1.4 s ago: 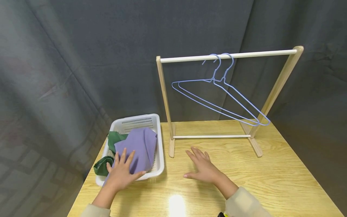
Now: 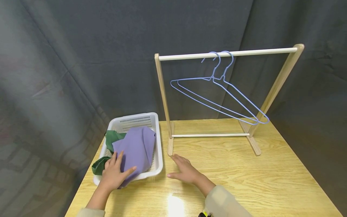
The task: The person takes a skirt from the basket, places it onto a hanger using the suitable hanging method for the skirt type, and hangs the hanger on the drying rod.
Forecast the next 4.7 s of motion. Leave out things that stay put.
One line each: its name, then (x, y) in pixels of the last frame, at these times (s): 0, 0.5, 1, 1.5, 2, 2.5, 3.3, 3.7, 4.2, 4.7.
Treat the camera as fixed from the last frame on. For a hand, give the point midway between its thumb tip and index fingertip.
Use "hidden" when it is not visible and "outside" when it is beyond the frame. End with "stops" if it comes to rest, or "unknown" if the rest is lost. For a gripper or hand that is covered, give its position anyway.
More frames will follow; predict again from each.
left hand: (128, 160) (123, 160) (119, 161) (117, 165) (116, 167) (116, 166) (124, 160) (127, 157) (131, 155) (131, 153)
right hand: (170, 166) (168, 167) (165, 166) stops

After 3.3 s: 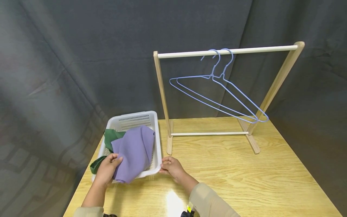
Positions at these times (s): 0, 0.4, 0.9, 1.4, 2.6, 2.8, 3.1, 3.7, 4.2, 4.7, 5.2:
purple skirt: (133, 152) (134, 151) (135, 149) (135, 149) (138, 149) (138, 149) (139, 148) (140, 148) (142, 148) stops
left hand: (122, 159) (126, 156) (130, 154) (130, 152) (129, 145) (130, 143) (131, 141) (134, 140) stops

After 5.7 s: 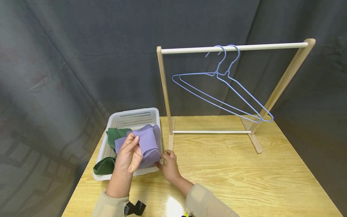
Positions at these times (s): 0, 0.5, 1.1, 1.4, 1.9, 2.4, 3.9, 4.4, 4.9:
purple skirt: (146, 145) (146, 145) (149, 146) (151, 146) (156, 147) (160, 148) (157, 139) (158, 136) (161, 135)
left hand: (138, 137) (132, 135) (127, 134) (127, 134) (131, 133) (134, 133) (124, 119) (121, 112) (120, 110)
right hand: (158, 164) (164, 159) (171, 151) (176, 147) (184, 142) (189, 140) (188, 125) (190, 119) (199, 113)

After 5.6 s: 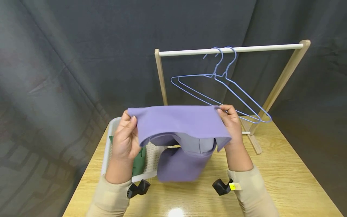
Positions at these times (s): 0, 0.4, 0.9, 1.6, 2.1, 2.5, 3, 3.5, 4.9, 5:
purple skirt: (181, 139) (187, 146) (189, 155) (188, 157) (186, 158) (186, 158) (186, 160) (188, 163) (195, 166) (195, 166)
left hand: (134, 115) (149, 123) (160, 129) (166, 134) (168, 137) (172, 140) (170, 139) (165, 141) (165, 151) (165, 152)
right hand: (221, 108) (222, 118) (214, 130) (202, 142) (197, 151) (194, 152) (196, 161) (204, 169) (227, 158) (229, 158)

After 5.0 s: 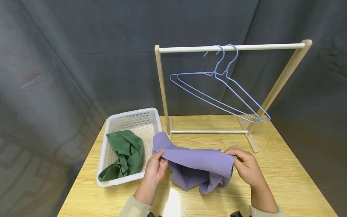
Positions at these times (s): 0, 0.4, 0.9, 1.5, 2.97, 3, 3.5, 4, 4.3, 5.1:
purple skirt: (195, 165) (196, 165) (202, 166) (205, 166) (207, 168) (207, 168) (206, 168) (205, 169) stops
left hand: (164, 151) (161, 153) (161, 149) (161, 144) (166, 145) (166, 145) (166, 146) (168, 147) (169, 148) (172, 147)
right hand: (229, 157) (234, 158) (241, 160) (248, 152) (251, 156) (252, 156) (252, 155) (248, 153) (244, 155) (238, 158)

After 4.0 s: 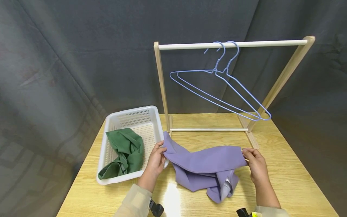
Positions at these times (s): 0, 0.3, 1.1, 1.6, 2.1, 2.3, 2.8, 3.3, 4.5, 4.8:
left hand: (168, 146) (169, 146) (172, 146) (167, 142) (168, 141) (166, 141) (165, 142) (171, 142) (174, 143) (175, 143)
right hand: (248, 152) (245, 154) (238, 156) (224, 166) (230, 160) (238, 158) (252, 155) (257, 159) (239, 162) (226, 162)

